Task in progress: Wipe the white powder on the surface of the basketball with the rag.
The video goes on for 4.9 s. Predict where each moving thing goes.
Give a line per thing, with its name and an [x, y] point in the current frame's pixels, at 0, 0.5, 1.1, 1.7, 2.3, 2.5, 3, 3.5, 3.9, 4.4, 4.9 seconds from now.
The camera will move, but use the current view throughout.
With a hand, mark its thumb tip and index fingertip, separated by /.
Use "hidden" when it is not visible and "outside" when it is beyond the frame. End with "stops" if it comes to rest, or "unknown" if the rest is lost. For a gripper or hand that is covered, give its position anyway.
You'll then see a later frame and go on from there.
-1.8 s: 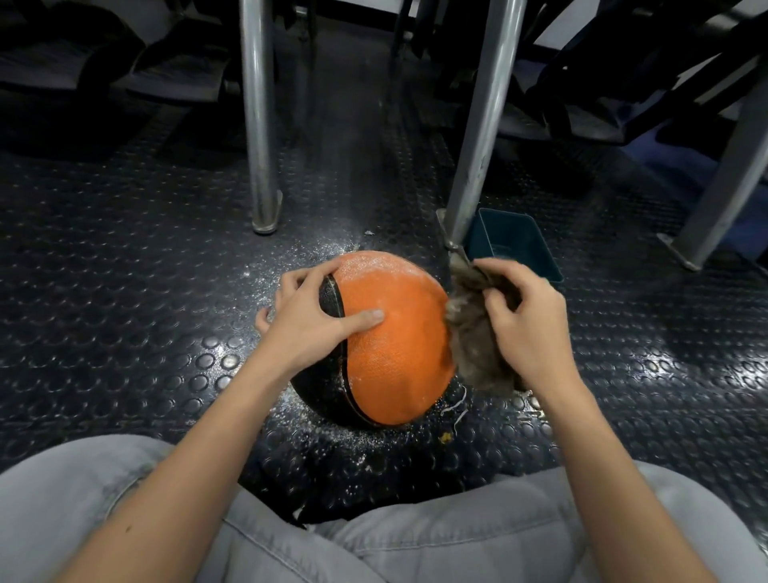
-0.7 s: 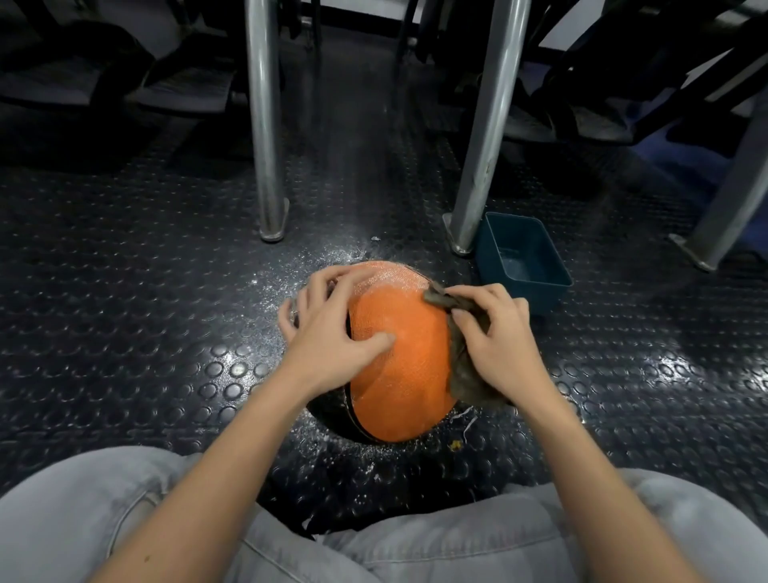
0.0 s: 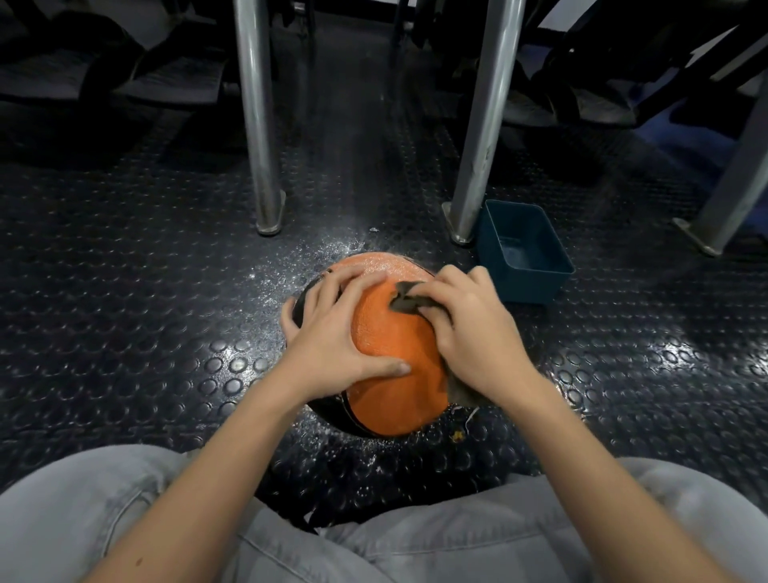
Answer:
orange and black ball: [379, 344] [376, 336] [390, 334] [386, 329] [384, 326] [387, 329] [397, 331] [394, 328] [386, 314] [384, 305] [387, 305]
dark olive rag: [414, 301] [409, 287] [422, 293] [415, 307] [472, 323] [415, 305] [426, 300] [440, 306] [468, 315] [425, 309] [451, 345]
left hand: [416, 371]/[393, 269] [413, 356]/[382, 256] [433, 363]/[405, 263] [405, 339]/[373, 253] [406, 337]/[370, 251] [419, 346]/[382, 256] [422, 366]/[405, 265] [417, 350]/[394, 259] [405, 327]/[404, 265] [400, 343]/[387, 240] [418, 348]/[403, 243]
right hand: [421, 291]/[403, 278] [417, 282]/[400, 271] [434, 288]/[416, 276] [433, 307]/[415, 294] [467, 279]/[452, 263] [426, 304]/[407, 296] [436, 295]/[416, 288] [448, 299]/[427, 287] [465, 287]/[450, 269] [434, 327]/[414, 316] [453, 322]/[432, 319]

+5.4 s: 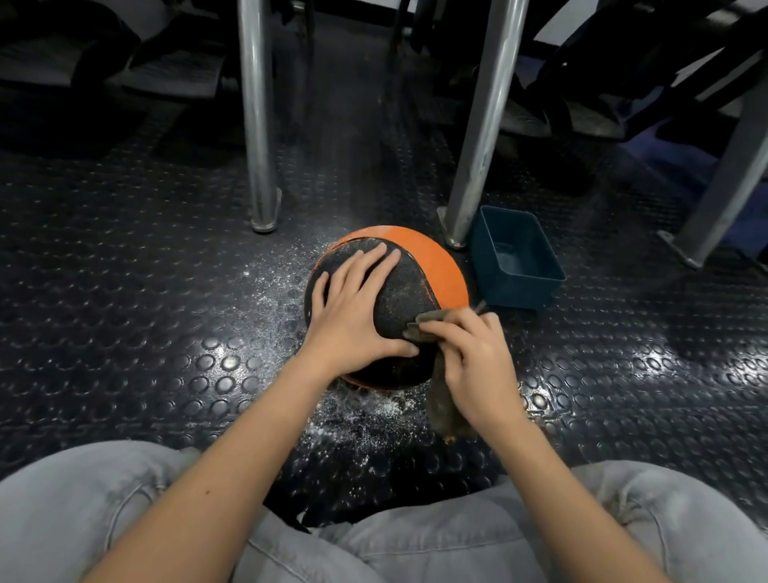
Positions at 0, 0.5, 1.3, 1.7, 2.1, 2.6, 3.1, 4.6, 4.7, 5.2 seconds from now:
dark olive rag: [442, 370] [462, 273] [440, 290] [413, 290] [464, 333] [474, 330] [470, 329] [441, 313] [456, 312] [470, 320]
left hand: [420, 350]/[399, 245] [415, 354]/[417, 261] [422, 350]/[410, 244] [415, 358]/[401, 250] [412, 363]/[396, 252] [422, 361]/[406, 254] [418, 361]/[399, 251] [409, 340]/[398, 242] [418, 341]/[405, 245] [433, 353]/[416, 252]
right hand: [444, 331]/[423, 325] [466, 261]/[444, 248] [461, 290]/[436, 282] [436, 284]/[413, 276] [463, 292]/[447, 275] [477, 284]/[463, 268] [477, 287]/[460, 274] [449, 269]/[432, 258] [459, 261]/[441, 251] [468, 279]/[451, 266]

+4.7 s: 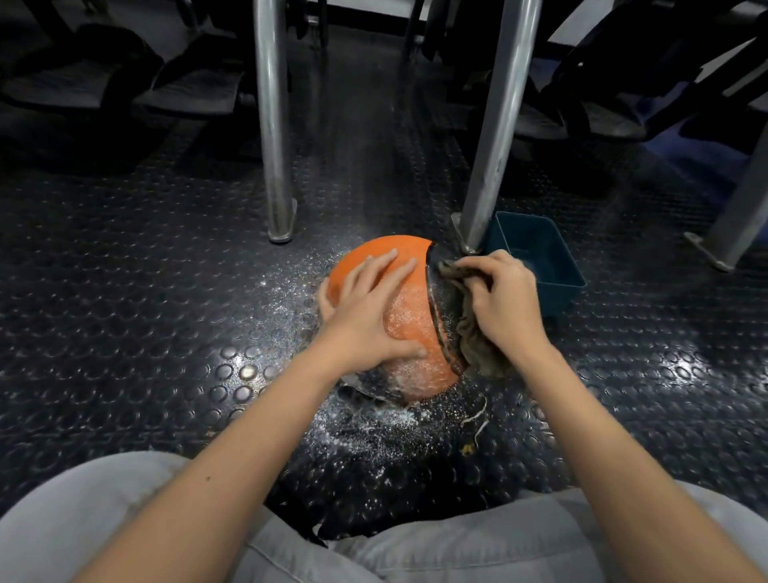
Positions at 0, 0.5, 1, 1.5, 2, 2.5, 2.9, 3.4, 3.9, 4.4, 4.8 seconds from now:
orange and black ball: [404, 320] [409, 323] [405, 320] [405, 321] [404, 321] [400, 320] [407, 322] [408, 322] [382, 307] stops
dark olive rag: [470, 322] [485, 330] [490, 329] [489, 323] [477, 314] [432, 317] [480, 303] [481, 311] [479, 350] [475, 316] [469, 318]
left hand: [433, 352]/[418, 255] [448, 364]/[430, 262] [440, 361]/[421, 260] [441, 362]/[423, 261] [437, 360]/[415, 259] [436, 358]/[412, 257] [446, 363]/[430, 261] [446, 362]/[427, 261] [408, 319]/[371, 237] [379, 272]/[373, 238] [374, 243]/[360, 226]
right hand: [473, 271]/[455, 260] [483, 288]/[466, 275] [490, 286]/[474, 272] [491, 280]/[474, 267] [475, 265]/[456, 254] [445, 317]/[428, 308] [472, 247]/[448, 239] [478, 257]/[456, 250] [480, 303]/[461, 291] [472, 277]/[458, 261] [469, 282]/[460, 262]

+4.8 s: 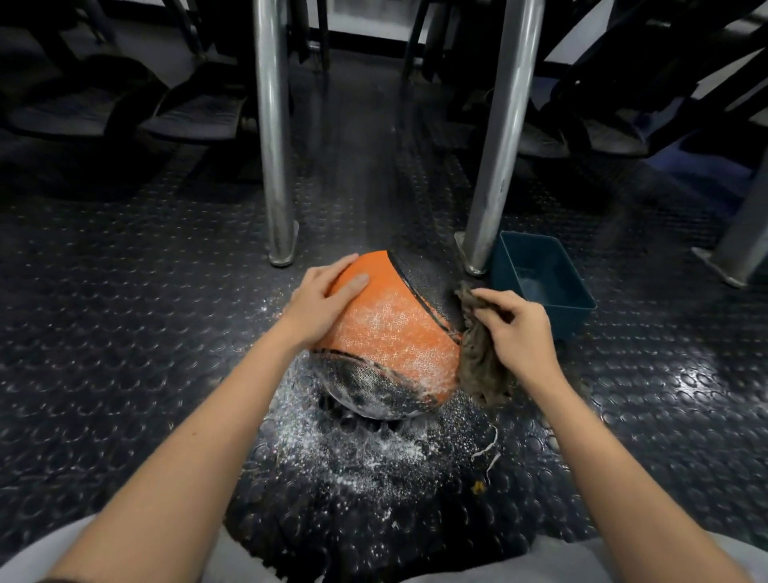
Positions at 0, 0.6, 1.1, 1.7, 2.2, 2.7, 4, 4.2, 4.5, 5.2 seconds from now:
orange and black ball: [386, 335] [378, 336] [411, 375] [418, 385] [426, 387] [426, 387] [420, 383] [407, 380] [402, 377] [392, 358]
dark olive rag: [479, 349] [470, 341] [506, 332] [502, 293] [489, 298] [489, 287] [505, 273] [455, 318] [404, 287] [440, 320]
left hand: [378, 273]/[364, 254] [326, 278]/[322, 282] [339, 305]/[341, 359] [385, 323]/[383, 294] [403, 332]/[400, 297] [416, 328]/[404, 297] [396, 319]/[393, 289] [371, 322]/[358, 297] [349, 337]/[335, 340] [419, 367]/[353, 301]
right hand: [477, 310]/[467, 289] [475, 310]/[465, 294] [494, 290]/[481, 280] [503, 250]/[485, 222] [506, 288]/[485, 261] [514, 270]/[483, 256] [534, 249]/[494, 236] [486, 293]/[439, 292] [419, 272]/[383, 259] [451, 340]/[441, 317]

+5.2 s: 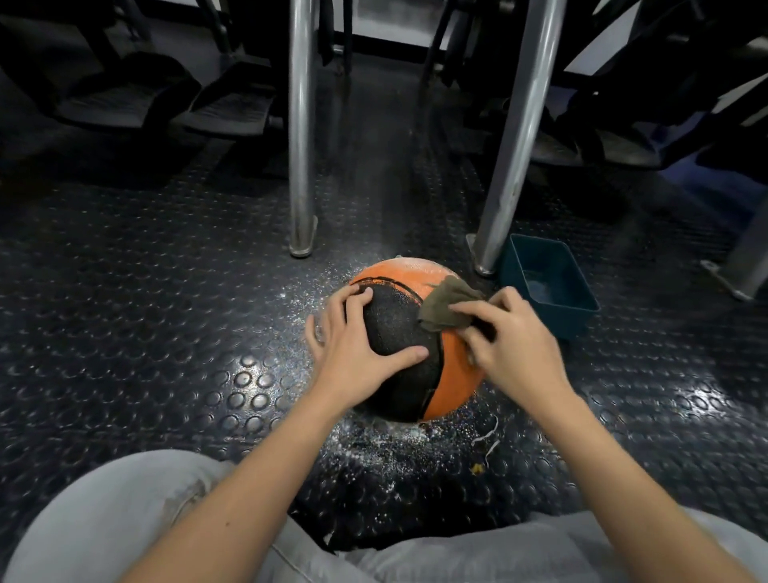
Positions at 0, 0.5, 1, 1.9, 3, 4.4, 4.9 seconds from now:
orange and black ball: [404, 339] [419, 340] [417, 336] [406, 331] [411, 335] [420, 341] [419, 340]
dark olive rag: [450, 307] [485, 323] [504, 348] [502, 363] [493, 332] [485, 336] [481, 341]
left hand: [429, 347]/[370, 287] [454, 357]/[391, 288] [437, 342]/[381, 280] [419, 330]/[363, 274] [432, 342]/[376, 281] [448, 360]/[397, 285] [440, 355]/[395, 284]
right hand: [459, 325]/[451, 304] [497, 318]/[481, 298] [508, 324]/[490, 308] [512, 326]/[490, 308] [502, 300]/[485, 275] [497, 305]/[476, 283] [490, 312]/[465, 293]

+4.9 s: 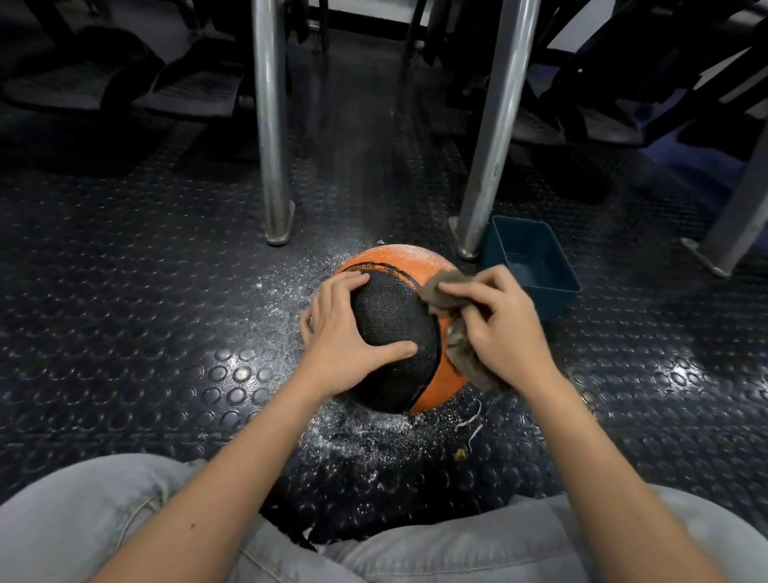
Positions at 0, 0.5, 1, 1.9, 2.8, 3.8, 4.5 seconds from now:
orange and black ball: [395, 328] [398, 328] [403, 329] [406, 333] stops
dark olive rag: [458, 327] [486, 339] [498, 335] [485, 329] [476, 315] [477, 317] [504, 345]
left hand: [416, 342]/[369, 270] [420, 345]/[370, 271] [426, 347]/[375, 270] [429, 350]/[390, 298] [425, 337]/[394, 272] stops
right hand: [467, 296]/[441, 278] [493, 303]/[469, 285] [510, 296]/[490, 278] [490, 305]/[466, 281] [491, 287]/[465, 261] [495, 300]/[471, 274] [522, 311]/[505, 289]

